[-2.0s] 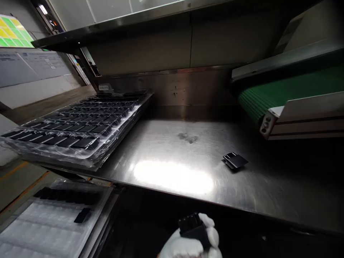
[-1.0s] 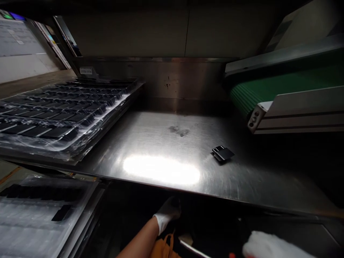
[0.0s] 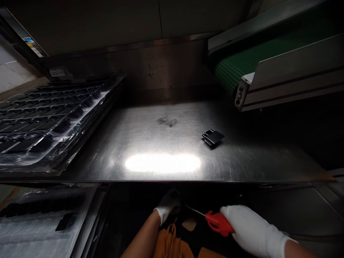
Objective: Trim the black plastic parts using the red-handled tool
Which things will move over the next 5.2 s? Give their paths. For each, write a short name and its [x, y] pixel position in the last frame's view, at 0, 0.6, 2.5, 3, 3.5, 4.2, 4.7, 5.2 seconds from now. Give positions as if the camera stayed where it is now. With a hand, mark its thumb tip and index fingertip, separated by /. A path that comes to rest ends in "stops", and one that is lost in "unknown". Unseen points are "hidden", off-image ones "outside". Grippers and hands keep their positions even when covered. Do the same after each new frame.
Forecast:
red-handled tool with thin metal tip: [219, 223] [214, 221] [214, 222] [216, 220] [217, 220] [213, 221] [204, 220] [204, 222]
right hand: [237, 228]/[227, 229] [233, 228]/[223, 227] [232, 226]/[224, 225] [235, 225]/[227, 224] [236, 227]/[229, 225] [232, 227]/[225, 224] [220, 227]/[216, 224] [221, 230]/[217, 225]

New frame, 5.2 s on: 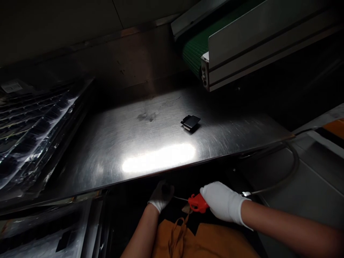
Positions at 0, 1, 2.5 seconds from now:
red-handled tool with thin metal tip: [198, 203] [204, 189] hidden
right hand: [213, 206]/[209, 202] [224, 198]/[218, 196] unknown

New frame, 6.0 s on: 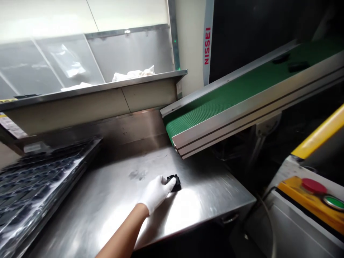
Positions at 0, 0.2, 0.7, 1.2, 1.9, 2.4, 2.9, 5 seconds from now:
small stack of black plastic parts: [174, 183] [178, 181] [182, 178] outside hidden hidden hidden outside
left hand: [174, 179]/[167, 188] [180, 177]/[172, 183] [191, 185]/[183, 183] outside unknown

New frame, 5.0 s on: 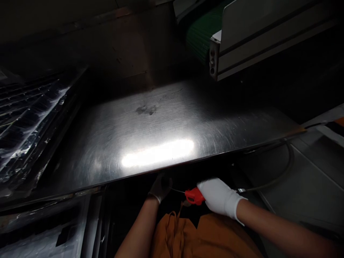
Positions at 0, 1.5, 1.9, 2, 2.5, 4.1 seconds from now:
red-handled tool with thin metal tip: [195, 196] [195, 194] [194, 192] [197, 195] [197, 190] [202, 184]
right hand: [209, 197]/[204, 196] [209, 198]/[204, 196] [209, 197]/[203, 194] [210, 199]/[205, 197] [214, 198]/[208, 196] [217, 189]/[211, 189]

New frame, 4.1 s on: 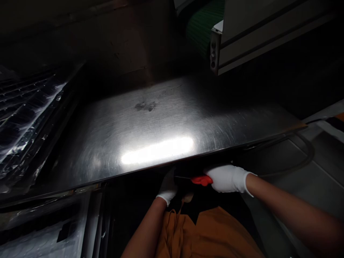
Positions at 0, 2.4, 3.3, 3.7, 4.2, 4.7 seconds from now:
red-handled tool with thin metal tip: [202, 181] [206, 189] [204, 196] [205, 197] [205, 198] [209, 197]
small stack of black plastic parts: hidden [166, 177] [172, 221] [171, 226] [168, 228] [167, 196]
left hand: [181, 182]/[177, 168] [165, 170]/[165, 171] [159, 203]/[184, 186] [152, 210]/[182, 187] [161, 245]/[181, 191] [176, 204]/[172, 187]
right hand: [216, 185]/[210, 185] [220, 193]/[215, 192] [217, 195]/[207, 191] [217, 195]/[211, 195] [217, 195]/[209, 193] [220, 198]/[215, 200]

